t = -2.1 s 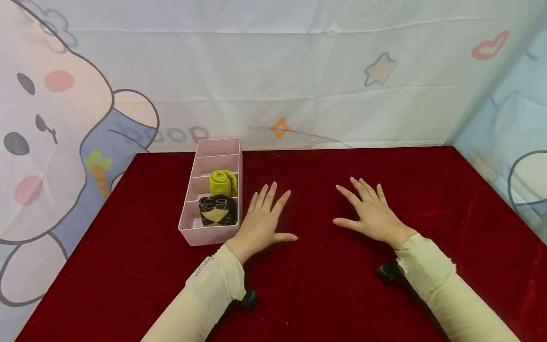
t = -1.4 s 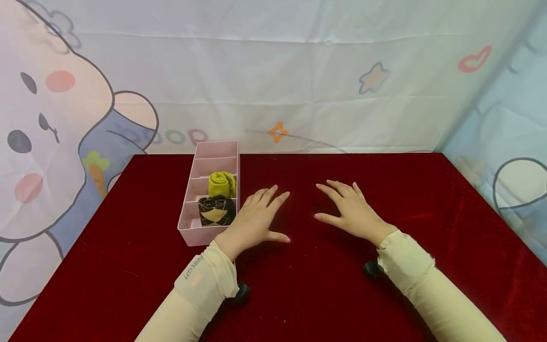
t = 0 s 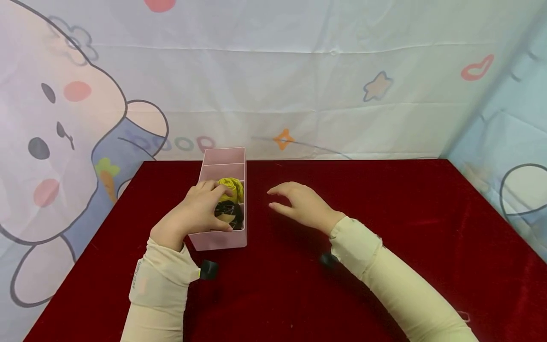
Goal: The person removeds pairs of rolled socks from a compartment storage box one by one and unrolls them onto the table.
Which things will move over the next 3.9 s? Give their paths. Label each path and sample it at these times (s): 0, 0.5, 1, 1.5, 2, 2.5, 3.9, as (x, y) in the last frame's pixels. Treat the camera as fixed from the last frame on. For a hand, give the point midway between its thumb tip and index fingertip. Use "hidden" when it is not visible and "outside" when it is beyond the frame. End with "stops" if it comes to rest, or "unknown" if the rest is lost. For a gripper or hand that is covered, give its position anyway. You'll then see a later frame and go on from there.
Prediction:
brown argyle sock: (229, 216) (229, 216) (223, 216) (221, 216) (221, 216) (222, 210) (262, 210)
left hand: (233, 210) (215, 214) (210, 216) (210, 216) (210, 216) (209, 216) (235, 204)
right hand: (269, 198) (244, 200) (222, 208) (223, 214) (225, 212) (225, 200) (268, 202)

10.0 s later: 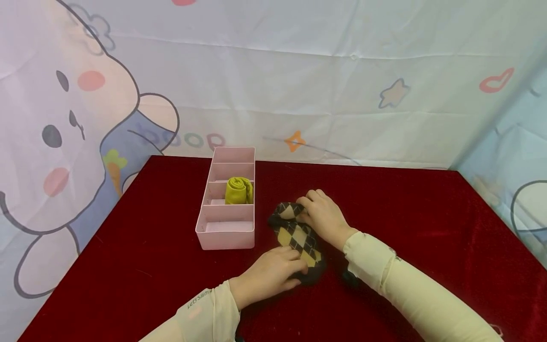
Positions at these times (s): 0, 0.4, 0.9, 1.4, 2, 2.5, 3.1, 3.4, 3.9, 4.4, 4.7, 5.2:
right hand: (296, 207) (296, 208) (295, 210) (295, 209) (295, 206) (297, 198) (297, 195) (297, 196) (297, 197) (299, 194) (300, 191) (300, 186)

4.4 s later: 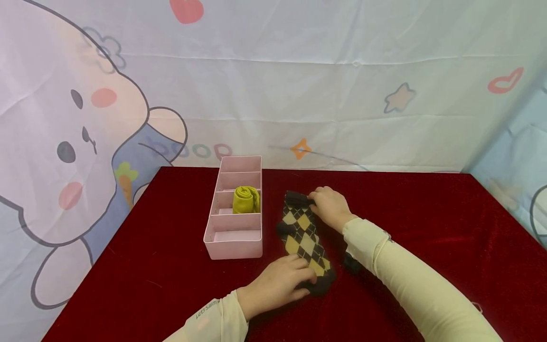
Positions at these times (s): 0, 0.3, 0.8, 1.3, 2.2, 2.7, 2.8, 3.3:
left hand: (307, 281) (307, 281) (307, 281) (307, 280) (307, 282) (298, 278) (296, 278) (300, 272)
right hand: (306, 201) (307, 197) (307, 192) (306, 186) (306, 184) (304, 187) stops

